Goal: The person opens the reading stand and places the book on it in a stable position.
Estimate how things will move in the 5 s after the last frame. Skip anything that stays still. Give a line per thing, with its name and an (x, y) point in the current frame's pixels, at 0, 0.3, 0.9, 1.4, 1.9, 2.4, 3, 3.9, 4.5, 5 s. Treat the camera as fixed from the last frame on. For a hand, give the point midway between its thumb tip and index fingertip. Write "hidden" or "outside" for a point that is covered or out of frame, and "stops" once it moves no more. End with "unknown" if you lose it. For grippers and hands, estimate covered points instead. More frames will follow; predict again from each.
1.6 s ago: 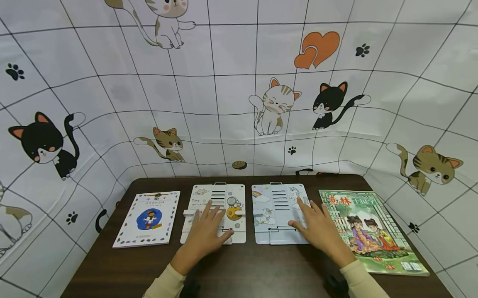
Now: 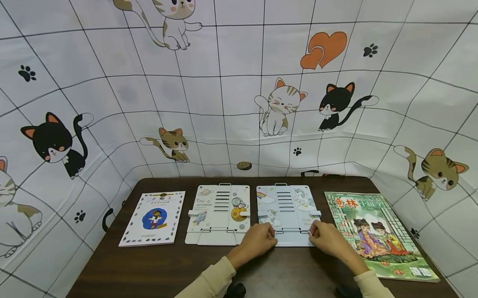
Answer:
light blue unicorn reading stand: (287, 214) (286, 215) (287, 213) (286, 213) (287, 214) (287, 214) (287, 214) (289, 207) (291, 205) (293, 205)
left hand: (270, 237) (271, 237) (270, 236) (270, 236) (268, 224) (259, 203) (260, 198) (257, 191) (261, 192) (262, 190)
right hand: (307, 235) (307, 236) (306, 236) (306, 236) (309, 220) (313, 202) (311, 204) (315, 199) (317, 198) (319, 200)

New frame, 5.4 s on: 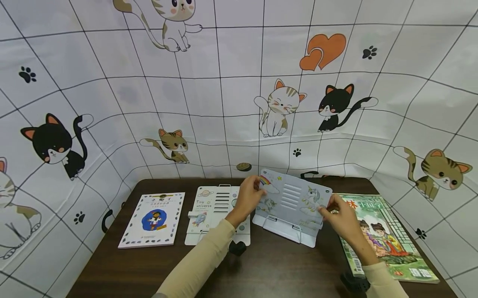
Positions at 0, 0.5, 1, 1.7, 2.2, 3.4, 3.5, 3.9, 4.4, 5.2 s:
light blue unicorn reading stand: (291, 206) (284, 207) (271, 208) (269, 207) (269, 207) (270, 209) (271, 210) (270, 208) (273, 207) (285, 201)
left hand: (262, 186) (261, 177) (257, 173) (264, 169) (263, 170) (265, 202) (266, 204) (264, 209) (267, 213) (260, 196)
right hand: (318, 206) (300, 214) (277, 225) (260, 220) (259, 219) (275, 194) (279, 179) (272, 161) (270, 162) (305, 166)

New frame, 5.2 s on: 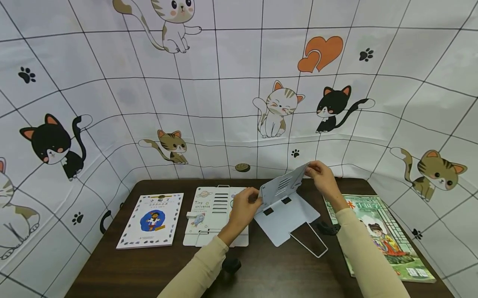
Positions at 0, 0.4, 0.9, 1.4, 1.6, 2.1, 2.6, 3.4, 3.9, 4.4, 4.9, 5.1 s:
left hand: (259, 197) (254, 186) (256, 184) (256, 184) (255, 184) (255, 185) (255, 185) (256, 186) (256, 187) (256, 189) (255, 194) (255, 194)
right hand: (303, 167) (310, 174) (318, 178) (289, 248) (287, 262) (288, 262) (291, 255) (291, 217) stops

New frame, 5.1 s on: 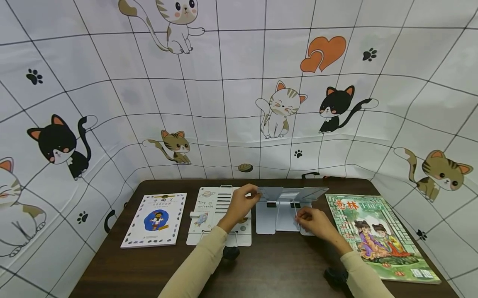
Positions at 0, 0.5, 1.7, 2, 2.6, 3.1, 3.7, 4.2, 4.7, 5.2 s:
left hand: (258, 194) (259, 194) (258, 193) (261, 197) (279, 213) (296, 225) (301, 223) (286, 201) (274, 181) (272, 175)
right hand: (292, 218) (295, 215) (323, 188) (324, 183) (313, 169) (297, 165) (283, 163) (297, 175) (311, 200) (303, 226)

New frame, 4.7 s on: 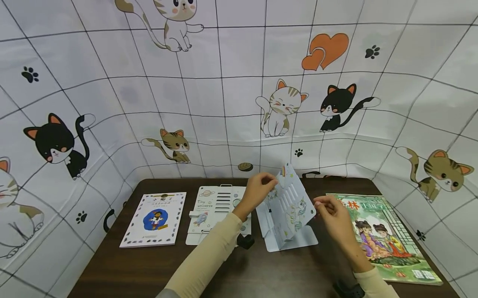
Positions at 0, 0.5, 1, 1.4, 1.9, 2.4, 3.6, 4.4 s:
light blue unicorn reading stand: (287, 208) (287, 208) (286, 207) (287, 208) (288, 206) (291, 202) (285, 193) (285, 193)
left hand: (274, 181) (272, 174) (275, 174) (276, 174) (273, 174) (265, 176) (254, 185) (265, 187)
right hand: (311, 200) (303, 227) (299, 227) (299, 228) (309, 221) (319, 208) (312, 181) (340, 195)

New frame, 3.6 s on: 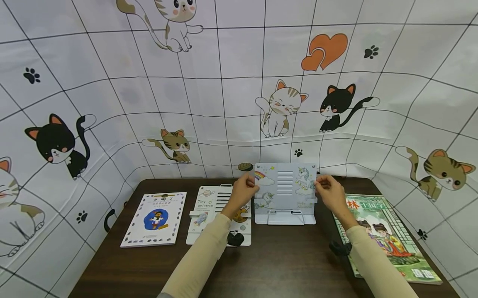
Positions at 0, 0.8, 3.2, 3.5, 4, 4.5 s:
green illustrated magazine: (377, 236) (377, 236) (367, 231) (367, 226) (362, 219) (358, 211)
left hand: (254, 185) (265, 187) (327, 237) (326, 231) (323, 222) (320, 214)
right hand: (312, 181) (340, 195) (392, 219) (394, 213) (390, 204) (384, 199)

